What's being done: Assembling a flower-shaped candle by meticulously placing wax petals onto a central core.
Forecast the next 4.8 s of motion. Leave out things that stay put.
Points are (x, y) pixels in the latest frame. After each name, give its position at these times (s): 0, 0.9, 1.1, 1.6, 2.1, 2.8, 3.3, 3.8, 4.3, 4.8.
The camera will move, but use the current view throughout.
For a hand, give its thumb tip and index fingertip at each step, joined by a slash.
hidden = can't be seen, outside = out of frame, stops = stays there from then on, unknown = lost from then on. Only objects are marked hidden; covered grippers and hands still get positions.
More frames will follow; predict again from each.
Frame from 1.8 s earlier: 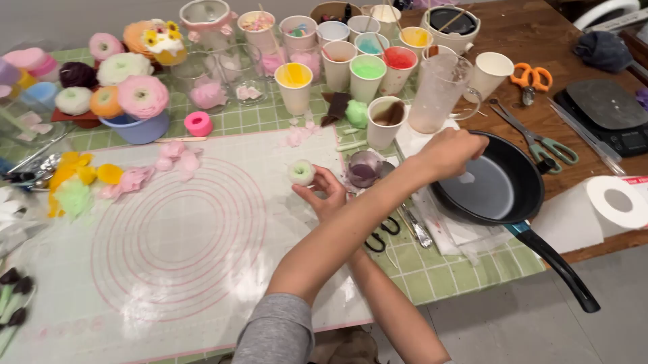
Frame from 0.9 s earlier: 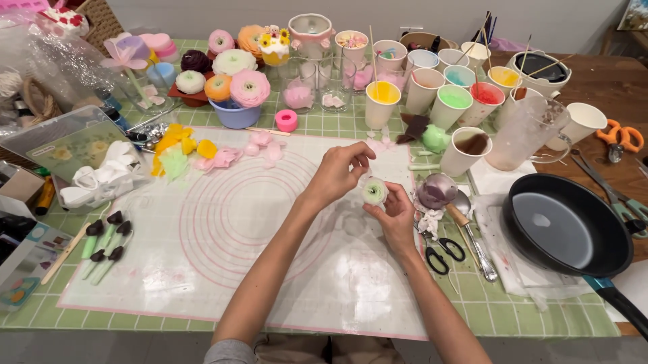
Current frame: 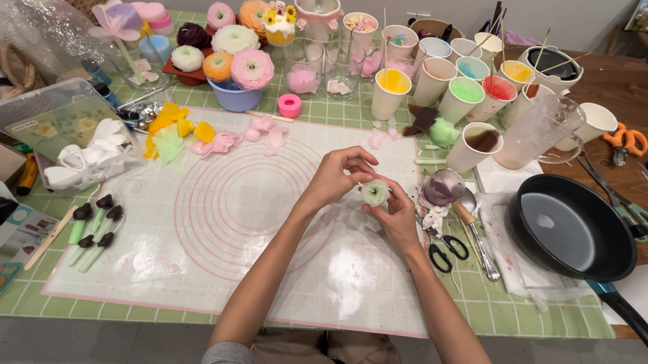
pale green wax flower on a stem: (376, 192) (391, 183) (391, 184) (393, 183) (389, 186) (387, 186) (386, 183) (383, 184) (383, 182) (379, 179)
pale pink wax petal: hidden hidden hidden hidden hidden hidden hidden (272, 141) (330, 130) (403, 150)
left hand: (370, 176)/(375, 165) (375, 176)/(383, 171) (375, 177)/(382, 174) (379, 182)/(384, 175) (386, 200)/(384, 175) (381, 201)/(382, 170) (255, 141)/(253, 140) (272, 142)/(267, 140) (321, 134)/(322, 125) (546, 203)/(548, 201)
right hand: (364, 207)/(373, 177) (378, 195)/(393, 170) (377, 194)/(391, 170) (378, 192)/(385, 176) (375, 198)/(391, 167) (377, 197)/(391, 168) (371, 197)/(379, 175) (370, 199)/(383, 170) (371, 197)/(380, 177) (368, 193)/(376, 175)

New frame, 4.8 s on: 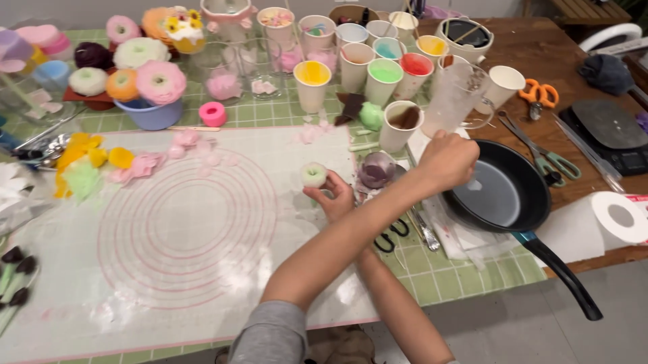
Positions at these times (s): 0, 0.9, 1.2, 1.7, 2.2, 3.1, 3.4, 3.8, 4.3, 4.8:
pale green wax flower on a stem: (314, 175) (315, 171) (318, 166) (321, 174) (317, 180) (329, 175) stops
pale pink wax petal: (328, 144) (473, 159) (413, 112) (305, 159) (306, 171) hidden hidden hidden hidden hidden
left hand: (466, 170)/(467, 168) (467, 156)/(466, 155) (417, 102)/(419, 99) (296, 157)/(297, 154) (301, 169)/(305, 165) (336, 199)/(321, 159) (327, 192)/(315, 156) stops
right hand: (305, 191)/(310, 172) (306, 189)/(313, 169) (312, 187)/(320, 172) (310, 190)/(321, 166) (304, 196)/(318, 160) (324, 184)/(328, 166) (315, 192)/(328, 159) (320, 187)/(336, 156) (322, 186)/(336, 162) (322, 184)/(327, 168)

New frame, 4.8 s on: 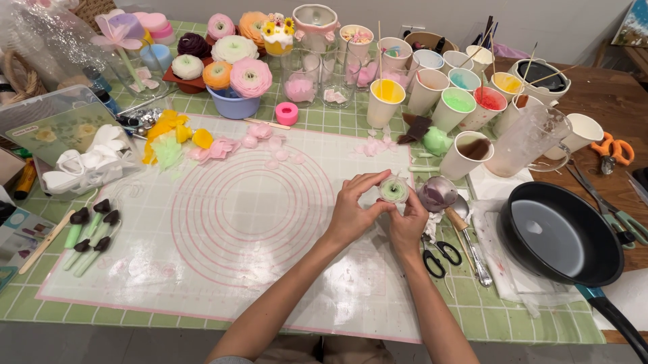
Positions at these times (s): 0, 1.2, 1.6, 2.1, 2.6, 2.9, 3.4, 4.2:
pale green wax flower on a stem: (394, 189) (383, 185) (388, 186) (384, 183) (385, 183) (381, 186) (394, 188) (387, 195)
pale pink wax petal: (275, 146) (271, 150) (336, 133) hidden hidden hidden (411, 127) (385, 183)
left hand: (393, 209)/(389, 173) (273, 151)/(269, 149) (332, 135)/(333, 123) (544, 211)/(549, 211) (536, 221)/(536, 225) (539, 223)/(545, 221) (405, 123)/(406, 117) (382, 179)/(385, 176)
right hand: (384, 198)/(392, 183) (371, 199)/(377, 181) (377, 198)/(382, 182) (378, 198)/(378, 183) (378, 198)/(381, 181) (373, 201)/(378, 185) (381, 202)/(397, 181) (373, 208)/(392, 184)

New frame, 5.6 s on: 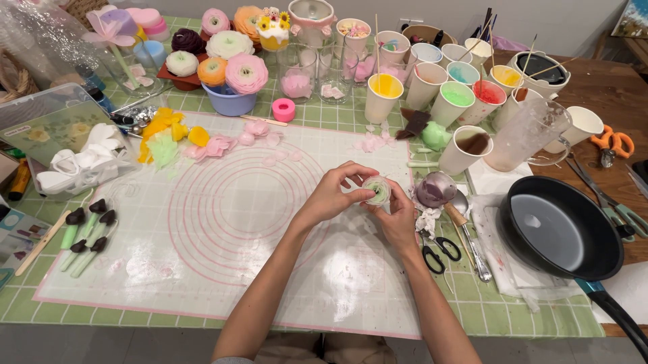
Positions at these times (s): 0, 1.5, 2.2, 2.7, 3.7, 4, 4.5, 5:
pale green wax flower on a stem: (376, 191) (376, 189) (384, 182) (391, 176) (372, 178) (378, 176) (383, 177) (380, 186)
pale pink wax petal: (269, 162) (269, 162) (269, 162) (264, 160) hidden hidden (551, 203) (371, 155)
left hand: (373, 196)/(377, 177) (378, 211)/(378, 177) (364, 190)/(364, 157) (266, 161)/(258, 155) (533, 206)/(535, 205) (529, 211)/(531, 208) (550, 199)/(544, 195) (368, 150)/(366, 147)
right hand: (364, 205)/(373, 179) (367, 201)/(377, 178) (370, 194)/(384, 177) (384, 182)/(378, 176) (364, 194)/(369, 177) (368, 191)/(376, 174) (372, 191)/(382, 176) (365, 199)/(382, 178)

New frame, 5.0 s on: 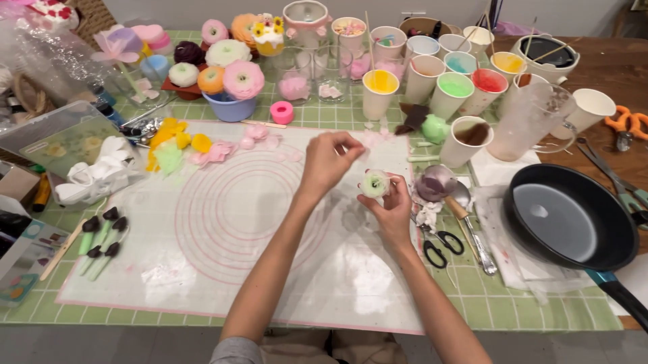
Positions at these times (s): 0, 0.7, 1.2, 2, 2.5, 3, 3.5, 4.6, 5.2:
pale pink wax petal: (362, 154) (359, 170) (356, 175) hidden hidden hidden hidden hidden hidden
pale pink wax petal: (279, 156) (279, 156) (279, 156) (279, 156) (279, 156) (279, 156) (279, 156) (372, 119) hidden
left hand: (360, 149)/(358, 146) (361, 170)/(361, 166) (360, 173)/(361, 170) (369, 202)/(370, 170) (368, 203)/(374, 165) (365, 200)/(376, 167) (366, 205)/(369, 159) (363, 123)/(370, 114) (542, 197)/(548, 201)
right hand: (360, 198)/(376, 177) (359, 197)/(367, 170) (356, 202)/(363, 180) (362, 197)/(371, 176) (364, 195)/(374, 174) (366, 196)/(376, 175) (367, 195)/(371, 173) (364, 190)/(366, 175) (371, 187)/(374, 172)

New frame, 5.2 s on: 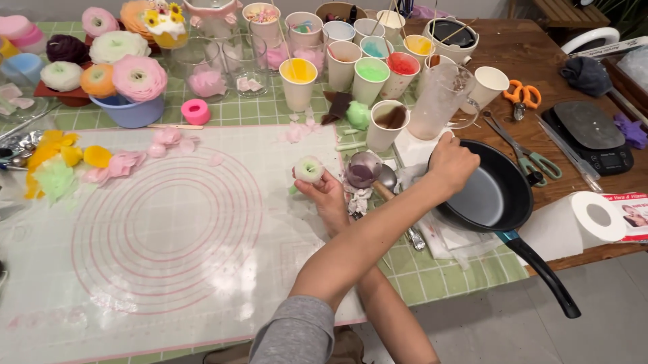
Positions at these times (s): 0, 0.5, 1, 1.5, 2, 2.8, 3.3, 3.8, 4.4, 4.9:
pale green wax flower on a stem: (308, 169) (307, 166) (306, 169) (302, 177) (298, 180) (297, 178) (292, 174) (298, 174) (300, 176) (296, 180)
pale pink wax petal: hidden hidden (463, 176) (277, 135) (281, 170) hidden hidden hidden hidden hidden
left hand: (456, 171)/(461, 173) (454, 173)/(459, 175) (452, 168)/(455, 164) (275, 127)/(275, 124) (282, 166)/(284, 160) (293, 196)/(285, 158) (296, 195)/(287, 155) (303, 199)/(293, 154) (302, 197)/(283, 148) (298, 201)/(282, 144)
right hand: (298, 184)/(300, 168) (299, 181)/(295, 169) (298, 184)/(295, 173) (293, 193)/(304, 166) (287, 194)/(300, 170) (294, 192)/(298, 166) (292, 192)/(295, 166) (299, 187)/(302, 166) stops

